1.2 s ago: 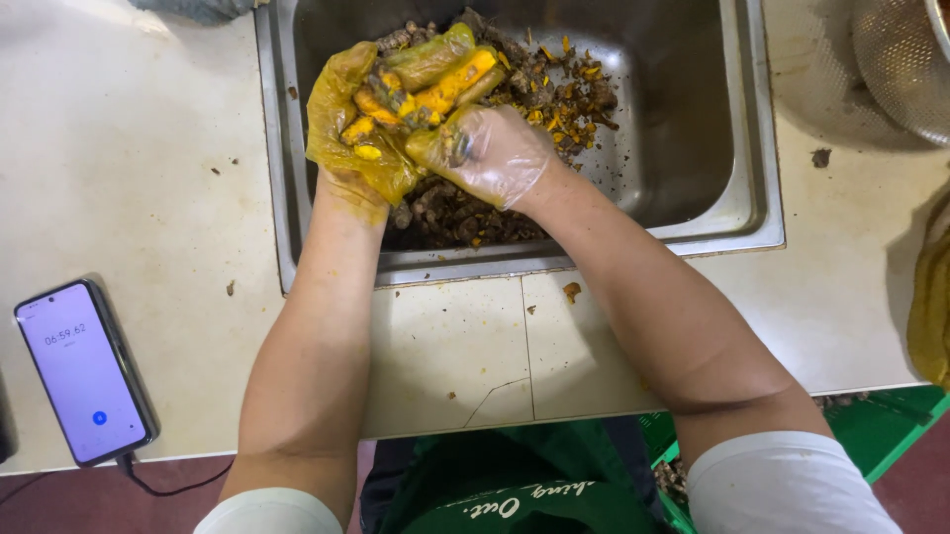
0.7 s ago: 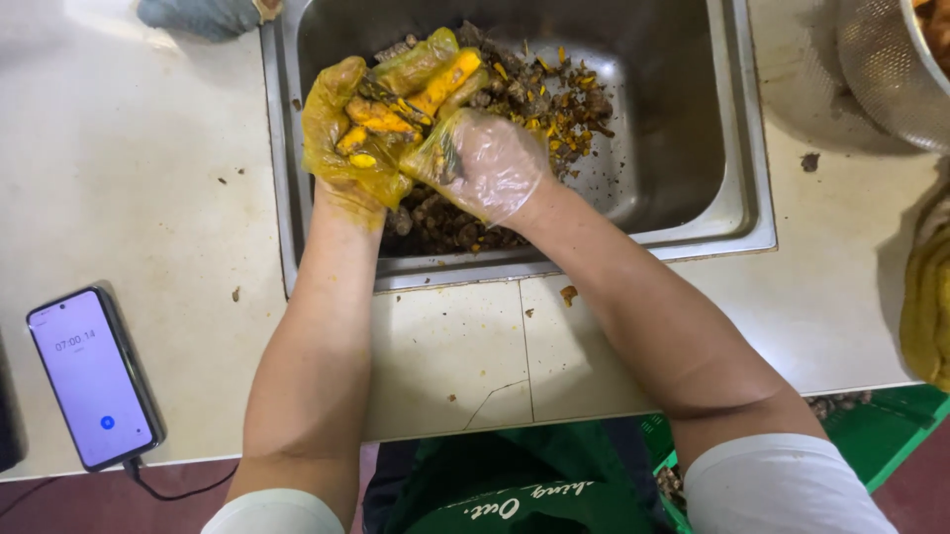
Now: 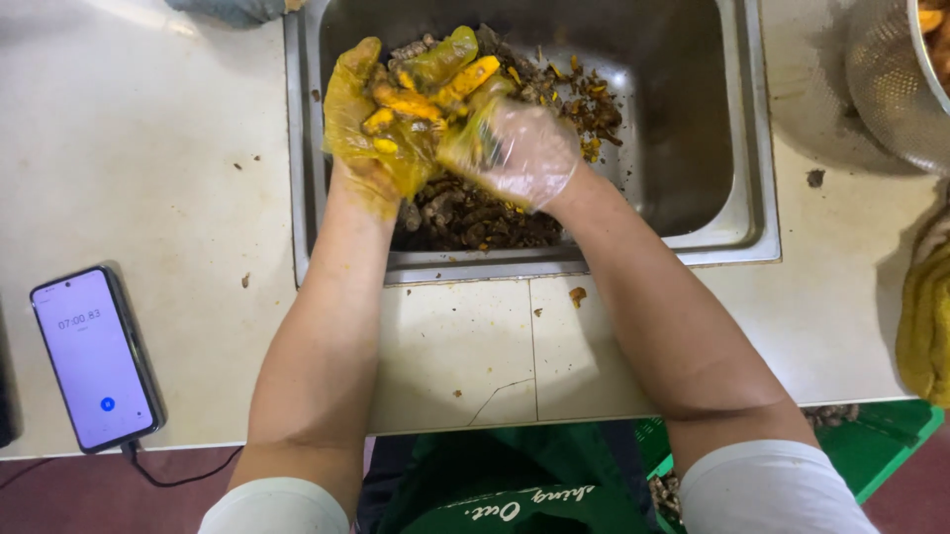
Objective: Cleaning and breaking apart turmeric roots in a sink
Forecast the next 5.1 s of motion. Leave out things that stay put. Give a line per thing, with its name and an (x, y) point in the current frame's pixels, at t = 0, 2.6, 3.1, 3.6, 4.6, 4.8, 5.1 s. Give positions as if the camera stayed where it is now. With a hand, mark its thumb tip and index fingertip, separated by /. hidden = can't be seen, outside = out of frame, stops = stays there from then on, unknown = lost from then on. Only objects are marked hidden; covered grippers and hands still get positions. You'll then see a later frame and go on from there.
branched turmeric root: (430, 104) (420, 86) (422, 69) (436, 84) (402, 71) (397, 70) (421, 93)
small knife: (457, 125) hidden (455, 99) (432, 118) (450, 107) (452, 115) (456, 133)
left hand: (366, 39)/(446, 33) (329, 51)/(446, 28) (313, 36)/(458, 25) (339, 31)/(463, 24) (327, 36)/(425, 23) (327, 40)/(400, 9) (368, 37)/(411, 35)
right hand: (441, 152)/(477, 132) (506, 134)/(515, 143) (500, 127)/(497, 138) (443, 147)/(471, 168) (491, 127)/(483, 129) (485, 157)/(485, 141) (521, 166)/(483, 147)

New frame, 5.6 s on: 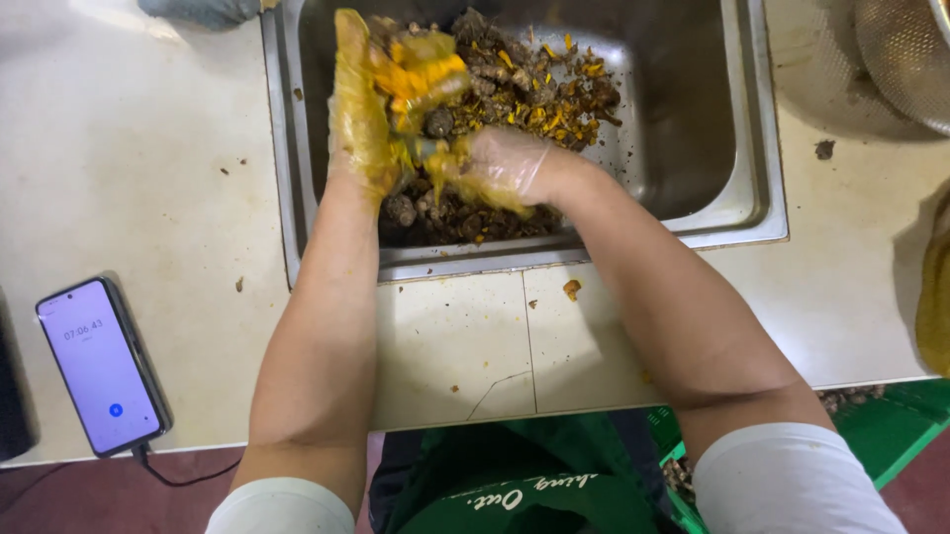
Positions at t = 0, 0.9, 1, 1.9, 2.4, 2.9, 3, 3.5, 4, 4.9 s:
branched turmeric root: (410, 76) (399, 65) (399, 65) (392, 66) (362, 50) (438, 58) (440, 46) (459, 37) (469, 46) (403, 71)
small knife: (430, 148) (433, 110) (436, 110) (411, 140) (448, 104) (472, 66) (481, 59) (511, 66) (523, 67) (489, 68)
left hand: (341, 31)/(422, 23) (335, 28)/(425, 7) (336, 26)/(422, 4) (313, 29)/outside (274, 32)/outside (362, 34)/(449, 9) (365, 37)/(444, 6) (426, 56)/(418, 18) (461, 70)/(444, 42) (358, 37)/(420, 38)
right hand: (438, 167)/(478, 185) (477, 147)/(499, 161) (488, 146)/(500, 162) (439, 166)/(463, 186) (470, 117)/(489, 139) (448, 94)/(449, 48) (460, 85)/(460, 73) (492, 42)/(485, 47) (496, 43)/(499, 47) (466, 56)/(469, 75)

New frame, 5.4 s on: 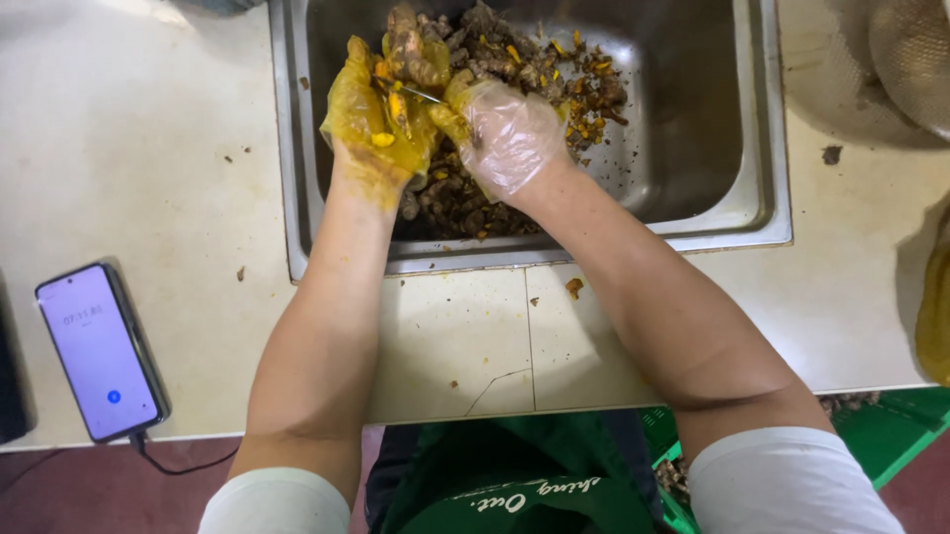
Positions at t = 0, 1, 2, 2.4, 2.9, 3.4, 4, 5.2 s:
branched turmeric root: (407, 62) (412, 74) (411, 79) (398, 61) (382, 58) (396, 72) (405, 76) (409, 77)
small knife: (441, 102) (425, 131) (422, 135) (431, 109) (455, 79) (445, 97) (478, 69) (484, 68)
left hand: (352, 40)/(410, 24) (363, 28)/(423, 35) (339, 26)/(368, 38) (314, 20)/(375, 49) (332, 25)/(374, 34) (344, 16)/(404, 8) (363, 26)/(387, 13) (365, 19)/(388, 7)
right hand: (462, 128)/(462, 97) (417, 146)/(469, 181) (423, 156)/(463, 176) (432, 121)/(457, 136) (454, 102)/(467, 125) (458, 127)/(470, 123) (478, 100)/(482, 101) (493, 107)/(494, 98)

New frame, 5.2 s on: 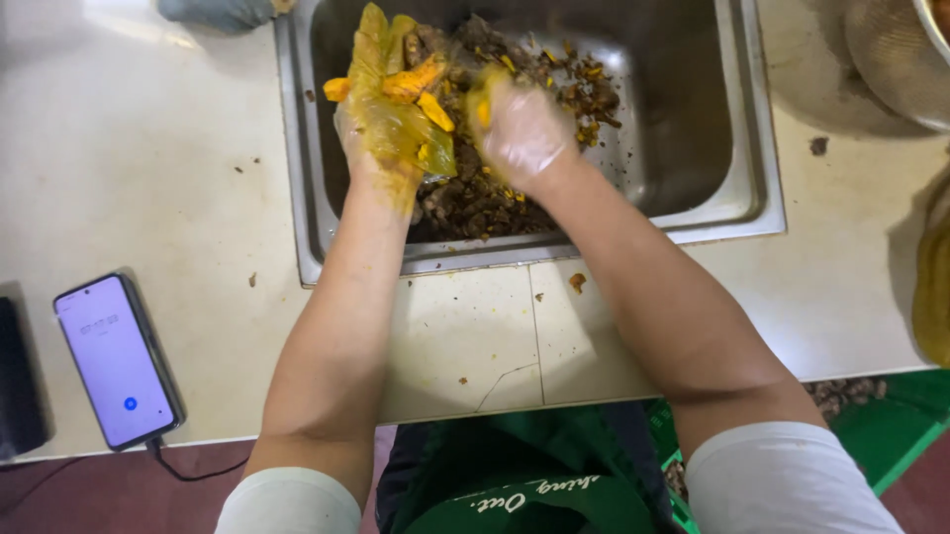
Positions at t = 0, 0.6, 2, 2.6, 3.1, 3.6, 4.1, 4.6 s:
small knife: (475, 73) (501, 52) (462, 79) (455, 83) (455, 79) (439, 108) (434, 107) (433, 90)
left hand: (360, 29)/(381, 18) (369, 49)/(378, 8) (360, 72)/(386, 13) (367, 58)/(395, 22) (342, 46)/(396, 19) (358, 50)/(400, 50) (358, 41)/(423, 24) (323, 34)/(414, 39)
right hand: (485, 109)/(486, 101) (489, 80)/(488, 69) (457, 111)/(464, 111) (449, 132)/(445, 130) (463, 105)/(459, 105) (436, 121)/(456, 156) (424, 120)/(463, 161) (438, 119)/(456, 152)

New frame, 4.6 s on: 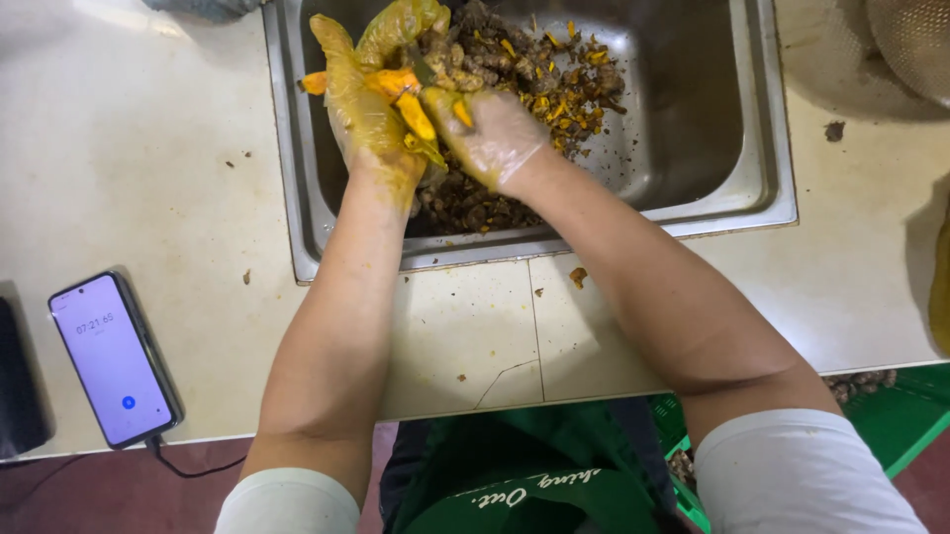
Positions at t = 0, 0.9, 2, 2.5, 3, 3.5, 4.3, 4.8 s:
branched turmeric root: (393, 82) (391, 91) (390, 95) (407, 85) (441, 71) (457, 115) (419, 108) (419, 121)
small knife: (430, 82) (439, 89) (479, 46) (484, 73) (522, 77) (500, 64) (474, 49) (474, 77)
left hand: (312, 24)/(408, 28) (277, 40)/(403, 34) (287, 52)/(395, 74) (366, 25)/(385, 10) (314, 19)/(459, 5) (455, 55)/(483, 76) (431, 47)/(447, 69) (431, 64)/(440, 80)
right hand: (435, 111)/(455, 146) (479, 131)/(489, 115) (473, 57)/(479, 84) (453, 73)/(457, 77) (508, 34)/(499, 49) (490, 41)/(494, 29) (514, 98)/(507, 78) (486, 105)/(498, 108)

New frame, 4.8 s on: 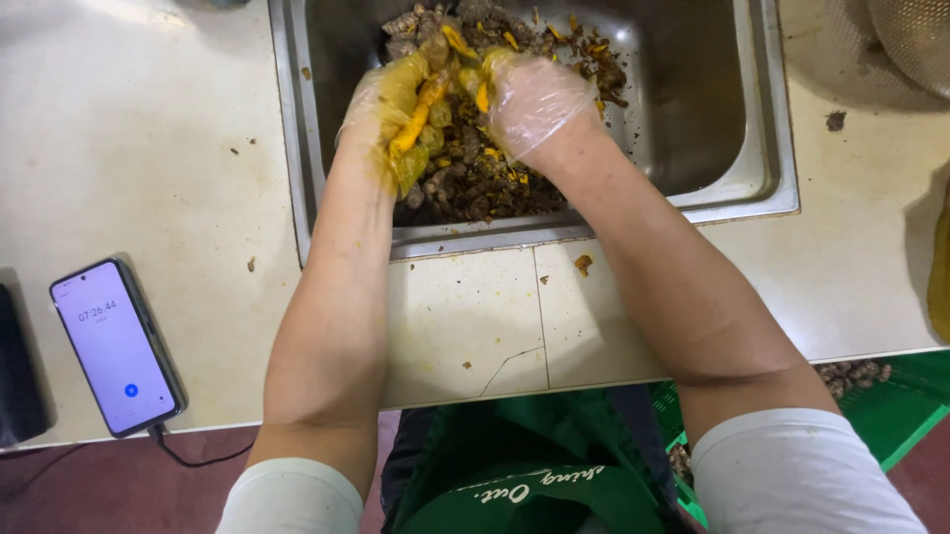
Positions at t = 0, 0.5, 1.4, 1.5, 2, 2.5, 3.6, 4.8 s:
branched turmeric root: (423, 104) (433, 90) (429, 95) (428, 97) (424, 92) (427, 89) (408, 78) (408, 119)
small knife: (478, 61) (474, 51) (462, 76) (455, 89) (448, 78) (454, 76) (457, 64) (446, 99)
left hand: (435, 46)/(445, 62) outside/(451, 37) (387, 6)/(445, 64) (387, 8)/(438, 49) (377, 5)/(439, 38) (371, 5)/(438, 19) (362, 4)/(410, 28) (425, 62)/(442, 67)
right hand: (490, 88)/(501, 92) (525, 90)/(513, 91) (454, 101)/(477, 128) (451, 115)/(475, 137) (434, 102)/(450, 120) (434, 87)/(454, 98) (464, 93)/(482, 104) (429, 119)/(494, 145)

